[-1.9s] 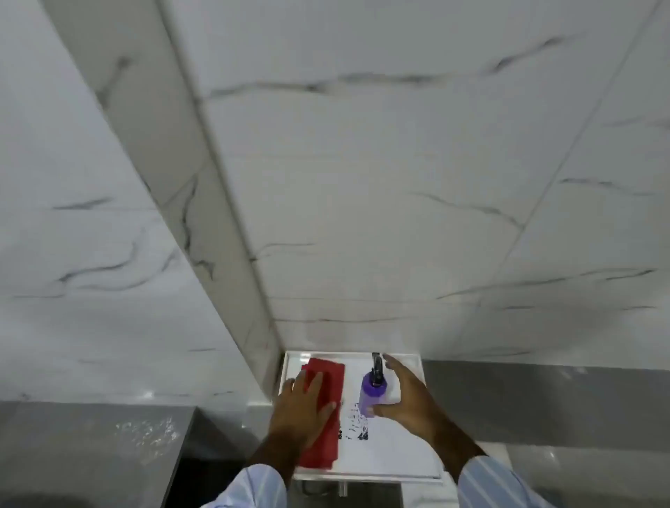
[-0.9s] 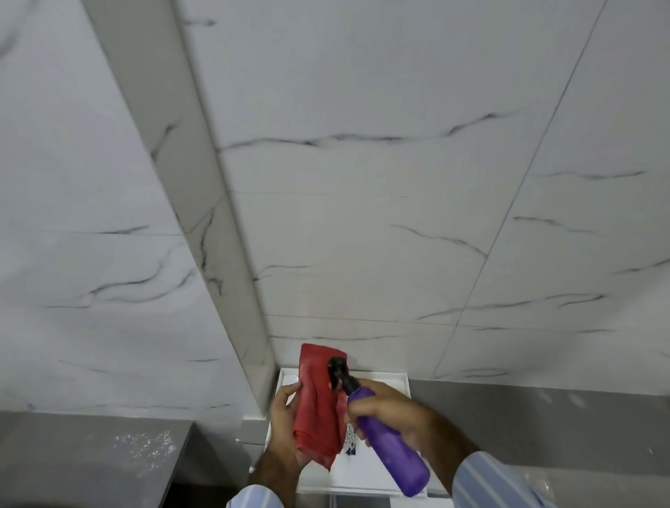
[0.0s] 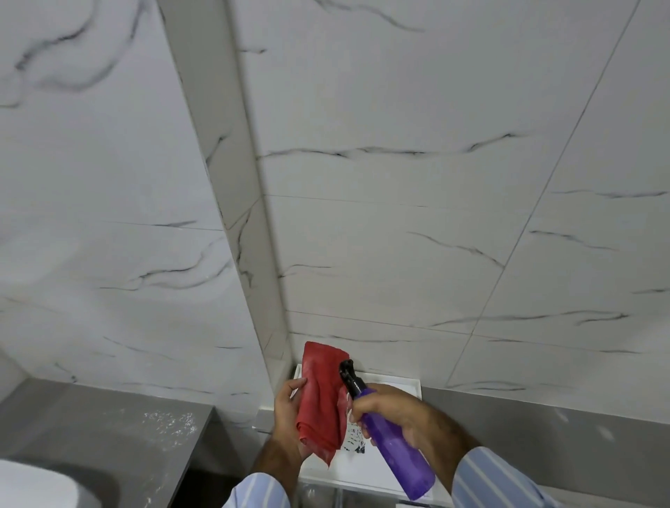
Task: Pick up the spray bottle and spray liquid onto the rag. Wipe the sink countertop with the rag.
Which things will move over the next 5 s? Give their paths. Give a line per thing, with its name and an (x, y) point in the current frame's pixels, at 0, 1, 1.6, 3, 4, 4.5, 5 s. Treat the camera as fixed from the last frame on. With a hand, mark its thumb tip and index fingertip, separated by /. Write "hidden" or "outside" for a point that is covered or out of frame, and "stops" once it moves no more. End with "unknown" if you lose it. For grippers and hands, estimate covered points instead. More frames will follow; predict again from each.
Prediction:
red rag: (323, 400) (296, 416) (188, 473) (59, 451) (119, 420) (155, 430) (179, 430)
purple spray bottle: (387, 435) (354, 388) (333, 396) hidden hidden hidden hidden
left hand: (313, 382)/(340, 381) (289, 402)/(317, 404) (172, 487)/(208, 464) outside outside outside outside
right hand: (354, 427)/(350, 414) (342, 403)/(359, 371) (207, 427)/(210, 425) (40, 499)/(19, 476) (104, 433)/(110, 407) (134, 445)/(140, 419) (162, 443)/(170, 415)

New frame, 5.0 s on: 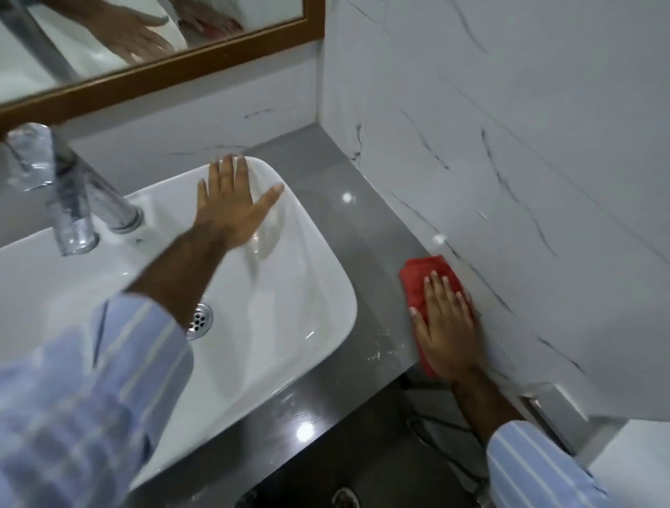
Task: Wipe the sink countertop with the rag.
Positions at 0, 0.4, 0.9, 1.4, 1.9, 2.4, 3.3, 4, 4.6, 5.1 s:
red rag: (438, 311) (409, 326) (332, 389) (212, 469) outside outside (26, 488) outside outside outside
left hand: (276, 190)/(240, 164) (175, 414)/(186, 362) (41, 482)/(67, 428) (5, 502)/(39, 428) (22, 481)/(35, 422) outside unknown
right hand: (417, 310)/(432, 282) (387, 331)/(405, 297) (314, 418)/(320, 372) (202, 506)/(207, 452) outside/(127, 496) outside outside/(27, 435) outside outside outside

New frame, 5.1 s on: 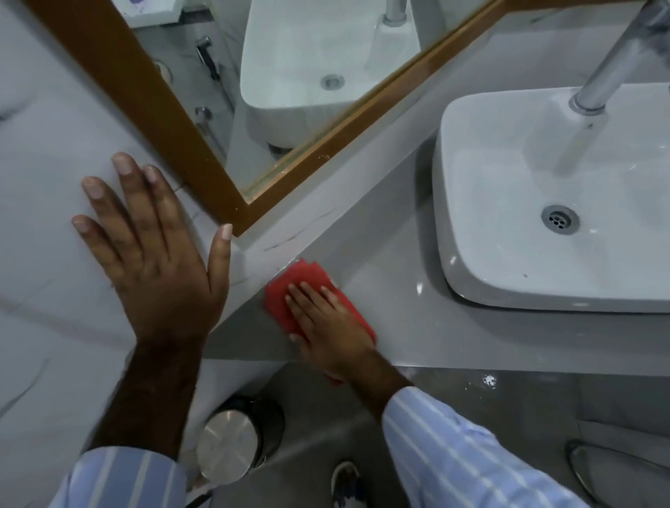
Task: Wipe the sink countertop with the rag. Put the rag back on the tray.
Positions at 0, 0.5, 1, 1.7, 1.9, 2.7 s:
red rag: (317, 314) (418, 323) (437, 334) (631, 434) outside outside
left hand: (220, 223)/(141, 173) (307, 292)/(279, 257) (401, 316)/(384, 312) (567, 419)/(560, 408) outside outside
right hand: (293, 333)/(291, 295) (430, 339)/(442, 315) (477, 381)/(484, 382) outside outside outside

